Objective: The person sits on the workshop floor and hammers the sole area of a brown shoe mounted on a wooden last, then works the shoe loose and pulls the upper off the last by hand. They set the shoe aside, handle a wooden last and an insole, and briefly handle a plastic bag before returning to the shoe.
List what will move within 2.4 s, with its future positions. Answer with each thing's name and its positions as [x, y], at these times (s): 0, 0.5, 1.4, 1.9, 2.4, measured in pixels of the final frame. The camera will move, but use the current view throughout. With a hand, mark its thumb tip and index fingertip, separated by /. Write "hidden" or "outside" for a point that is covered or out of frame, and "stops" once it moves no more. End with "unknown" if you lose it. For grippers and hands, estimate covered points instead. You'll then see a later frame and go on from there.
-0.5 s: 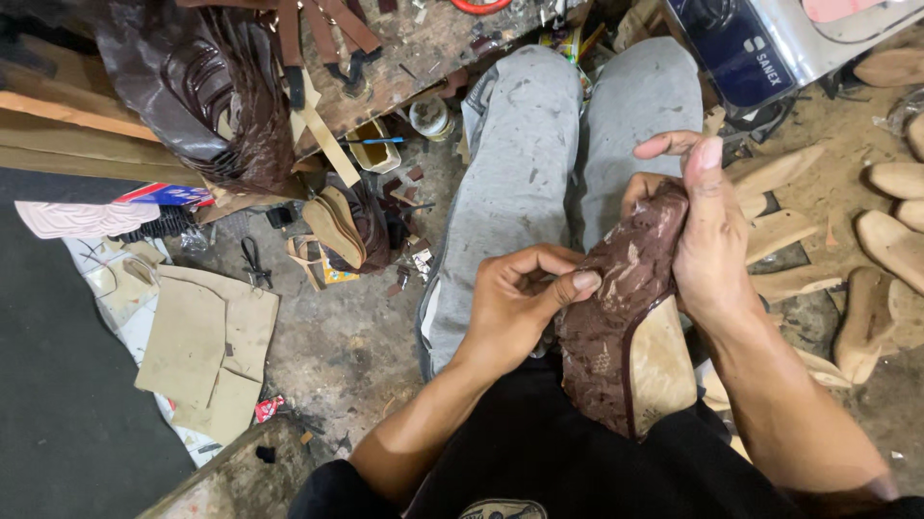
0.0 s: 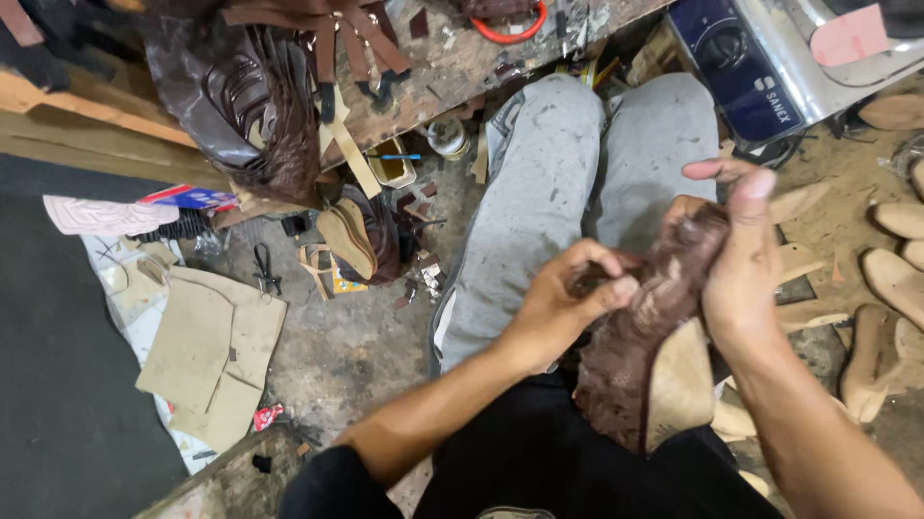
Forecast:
brown shoe on a wooden last: [657, 332] [590, 270] [606, 230] [573, 129] [695, 105]
metal pincers with dark handles: hidden [647, 349] [647, 349] [582, 354] [665, 308]
left hand: [634, 298]/[629, 282] [560, 280]/[547, 220] [523, 197]/[501, 151] [577, 112]/[568, 66] [747, 108]/[751, 34]
right hand: [768, 179]/[695, 175] [728, 181]/[715, 142] [713, 297]/[644, 259] [546, 369]/[557, 342] [645, 312]/[649, 291]

